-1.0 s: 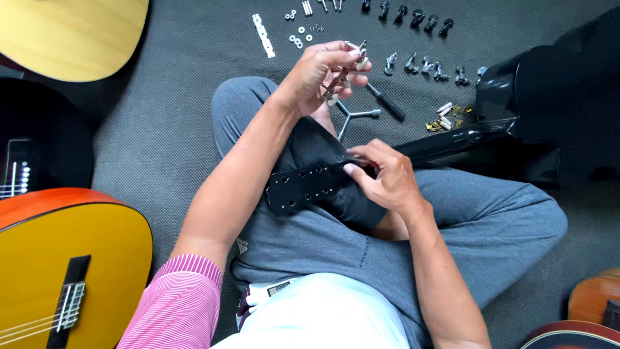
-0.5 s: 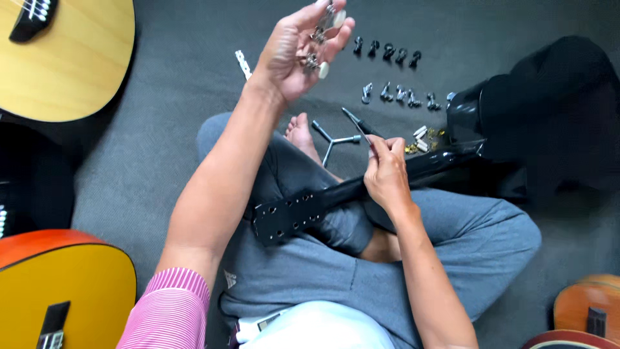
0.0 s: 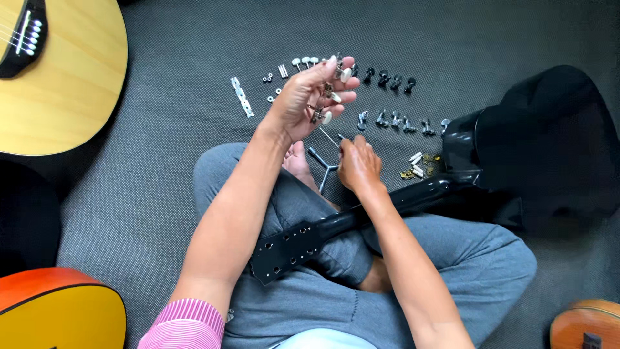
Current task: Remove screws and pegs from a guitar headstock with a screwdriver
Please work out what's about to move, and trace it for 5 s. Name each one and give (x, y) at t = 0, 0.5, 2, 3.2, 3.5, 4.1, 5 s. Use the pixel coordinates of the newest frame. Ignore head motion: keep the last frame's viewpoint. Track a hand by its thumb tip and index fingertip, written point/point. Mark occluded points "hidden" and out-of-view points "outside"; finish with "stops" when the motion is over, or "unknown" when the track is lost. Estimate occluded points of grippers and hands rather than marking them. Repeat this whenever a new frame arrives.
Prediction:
metal tuner strip with white pegs: (329, 90) (328, 91) (334, 107) (358, 130) (358, 131) (355, 140) (353, 140)
black-handled screwdriver: hidden hidden (391, 140) (402, 160) (395, 157) (387, 171) (391, 165)
left hand: (337, 62)/(353, 64) (338, 63)/(352, 64) (348, 78)/(351, 85) (373, 112)/(367, 121) (373, 115)/(367, 121) (368, 130)/(363, 136) (369, 125)/(359, 134)
right hand: (343, 154)/(343, 151) (335, 152)/(332, 150) (390, 146)/(385, 141) (389, 158)/(384, 156) (388, 156)/(378, 159) (380, 164)/(363, 171) (382, 164)/(383, 158)

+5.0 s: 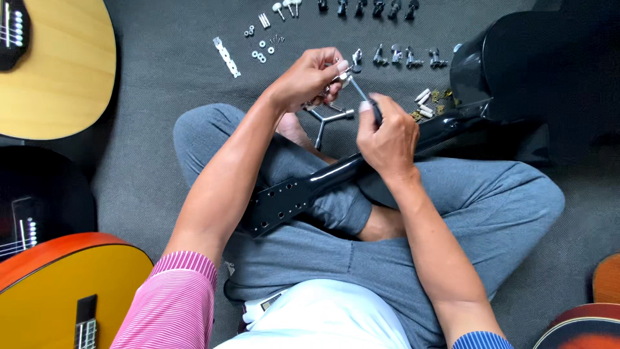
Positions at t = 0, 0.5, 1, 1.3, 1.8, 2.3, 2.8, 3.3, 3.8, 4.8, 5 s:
metal tuner strip with white pegs: (335, 82) (336, 77) stops
left hand: (350, 62)/(340, 74) (349, 59)/(346, 70) (350, 54)/(346, 65) (352, 54)/(347, 67) (352, 54)/(347, 67) (354, 56)/(351, 70) (355, 58)/(352, 70) (354, 56)/(351, 69) (353, 57)/(352, 70) (352, 62)/(351, 75) (352, 62)/(350, 78)

